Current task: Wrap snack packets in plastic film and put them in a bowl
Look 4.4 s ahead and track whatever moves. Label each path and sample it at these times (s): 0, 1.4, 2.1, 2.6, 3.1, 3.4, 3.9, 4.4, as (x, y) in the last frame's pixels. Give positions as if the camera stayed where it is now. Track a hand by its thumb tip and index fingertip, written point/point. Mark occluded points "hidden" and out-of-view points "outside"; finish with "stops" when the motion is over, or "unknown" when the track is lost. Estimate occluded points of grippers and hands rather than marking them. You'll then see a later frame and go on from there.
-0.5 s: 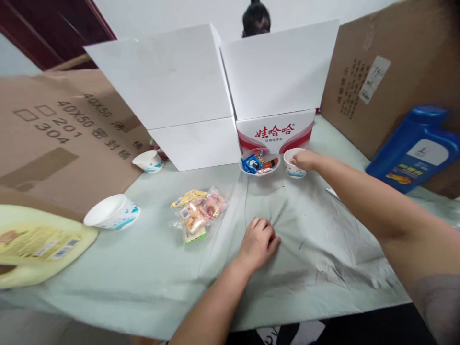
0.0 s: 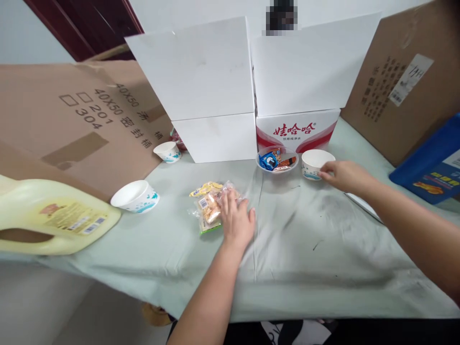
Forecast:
pink snack packet: (228, 199) (288, 227) (296, 226) (296, 224) (294, 226) (288, 223) (290, 151) (282, 155)
clear plastic film sheet: (231, 192) (289, 225) (294, 228) (294, 224) (302, 245) (297, 249) (300, 227) (294, 232)
left hand: (251, 209)/(249, 202) (274, 217)/(275, 213) (278, 220)/(271, 218) (290, 238)/(296, 233) (302, 294)/(300, 279) (281, 247)/(280, 213) (285, 255)/(280, 220) (282, 254)/(278, 223)
right hand: (320, 173)/(321, 173) (312, 225)/(299, 220) (317, 220)/(310, 217) (319, 229)/(310, 222) (311, 239)/(304, 238) (297, 232)/(291, 214) (302, 151)/(293, 156) (308, 233)/(299, 222)

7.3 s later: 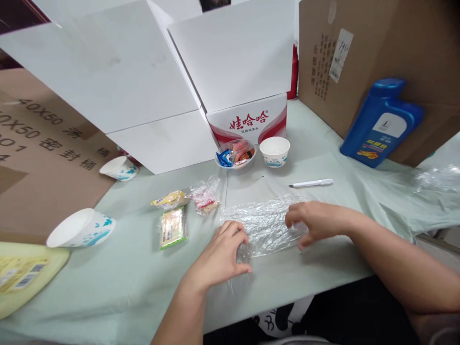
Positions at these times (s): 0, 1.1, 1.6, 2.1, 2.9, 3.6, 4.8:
clear plastic film sheet: (267, 227) (266, 213) (267, 211) (271, 215) (297, 240) (280, 236) (271, 231)
left hand: (249, 265)/(246, 245) (229, 214)/(226, 212) (265, 237)/(264, 215) (260, 233)/(261, 222) (286, 276)/(299, 274) (276, 253)/(280, 235) (264, 233)/(262, 219)
right hand: (300, 240)/(291, 226) (301, 197)/(299, 194) (286, 212)/(283, 207) (307, 212)/(302, 206) (289, 216)/(286, 219) (276, 210)/(275, 208) (274, 225)/(279, 227)

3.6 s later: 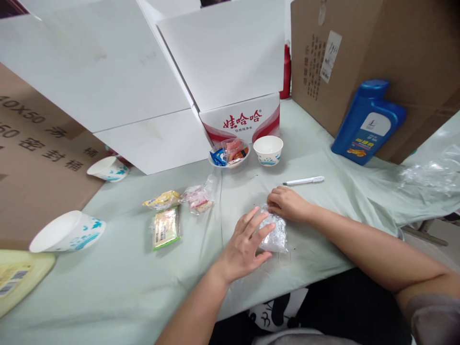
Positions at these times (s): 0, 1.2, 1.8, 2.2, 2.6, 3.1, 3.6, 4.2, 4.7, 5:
clear plastic film sheet: (274, 233) (265, 228) (265, 229) (259, 232) (262, 171) hidden hidden hidden hidden hidden
red cracker packet: (199, 198) (199, 198) (199, 198) (199, 198) (199, 198) (199, 198) (190, 199) (255, 215) (251, 220) (259, 214)
clear plastic film sheet: (201, 196) (201, 196) (201, 196) (201, 196) (201, 196) (201, 196) (189, 198) (254, 212) (251, 217) (259, 210)
white pen-shaped cutter: (304, 180) (304, 180) (304, 180) (304, 180) (304, 180) (304, 180) (304, 180) (304, 180) (304, 180) (296, 195)
left hand: (269, 249)/(273, 231) (257, 230)/(256, 216) (263, 239)/(265, 235) (255, 243)/(260, 238) (245, 238)/(247, 238) (223, 217)/(228, 216) (191, 210)/(186, 199) (245, 222)/(250, 210) (251, 222)/(249, 210) (253, 224)/(241, 203)
right hand: (269, 208)/(269, 205) (268, 222)/(272, 224) (265, 220)/(270, 215) (272, 242)/(261, 240) (277, 173)/(266, 176) (246, 145)/(255, 145) (191, 201)/(190, 192) (265, 201)/(259, 193) (262, 215)/(252, 212) (292, 194)/(288, 195)

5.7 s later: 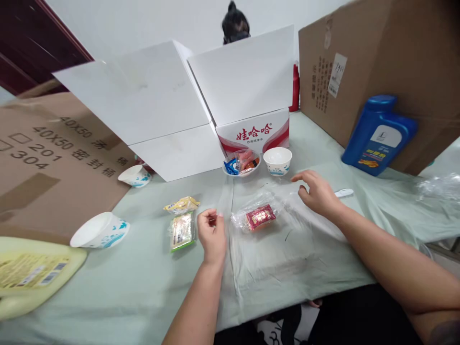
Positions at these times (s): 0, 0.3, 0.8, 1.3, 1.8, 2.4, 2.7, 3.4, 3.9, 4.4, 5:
red cracker packet: (260, 217) (260, 215) (265, 227) (261, 233) (265, 225) (268, 171) (231, 165) stops
clear plastic film sheet: (259, 216) (262, 210) (265, 218) (270, 231) (272, 246) (266, 227) (268, 227) (260, 227) (263, 222) (262, 211) (260, 213)
left hand: (222, 215)/(218, 215) (248, 222)/(251, 211) (262, 242)/(274, 238) (269, 269)/(269, 275) (252, 257)/(244, 226) (258, 261)/(249, 226) (256, 261)/(249, 226) (252, 258)/(247, 241) (232, 229)/(229, 232) (235, 231)/(233, 224) (226, 216)/(221, 220)
right hand: (300, 190)/(290, 185) (277, 211)/(271, 202) (291, 249)/(289, 256) (267, 244)/(263, 228) (268, 236)/(259, 217) (266, 179)/(263, 163) (229, 173)/(229, 165) (291, 245)/(279, 235) (292, 217)/(294, 213) (287, 194)/(287, 192) (288, 190)/(289, 185)

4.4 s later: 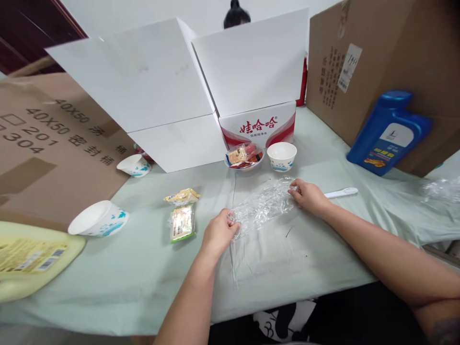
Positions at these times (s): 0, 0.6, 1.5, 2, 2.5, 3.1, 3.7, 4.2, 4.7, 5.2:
clear plastic film sheet: (264, 206) (263, 208) (266, 210) (264, 210) (277, 205) (267, 204) (264, 203) (268, 210) (268, 211) (259, 209)
left hand: (236, 225)/(234, 217) (228, 209)/(222, 213) (233, 217)/(229, 210) (230, 215)/(226, 210) (264, 230)/(262, 210) (253, 231)/(251, 217) (228, 213)/(227, 213) (228, 214)/(230, 211) (264, 235)/(260, 211) (270, 234)/(263, 212)
right hand: (291, 190)/(290, 188) (292, 185)/(293, 181) (298, 187)/(289, 181) (299, 193)/(288, 187) (309, 185)/(307, 181) (290, 207)/(289, 187) (310, 205)/(304, 206) (303, 200)/(304, 196) (277, 227)/(271, 204) (297, 202)/(299, 202)

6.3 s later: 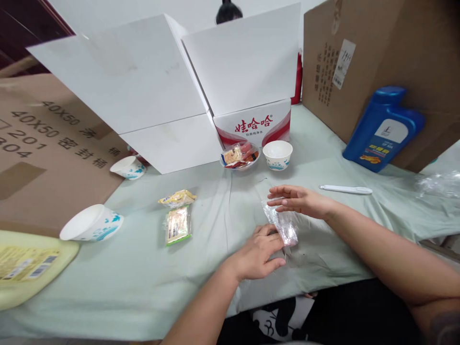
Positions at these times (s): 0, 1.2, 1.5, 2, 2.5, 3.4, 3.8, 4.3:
clear plastic film sheet: (283, 224) (284, 225) (282, 226) (280, 222) (277, 225) (271, 219) (270, 220) (276, 217)
left hand: (287, 264)/(298, 245) (287, 263)/(298, 248) (288, 266)/(295, 243) (283, 252)/(279, 221) (270, 232)/(274, 233) (267, 229)/(271, 215) (266, 228)/(270, 215) (263, 233)/(270, 210)
right hand: (281, 205)/(270, 193) (270, 203)/(270, 203) (265, 205)/(266, 204) (268, 198)/(269, 199) (267, 195)/(266, 195) (293, 236)/(289, 234) (285, 235)/(282, 235) (279, 206)/(279, 209)

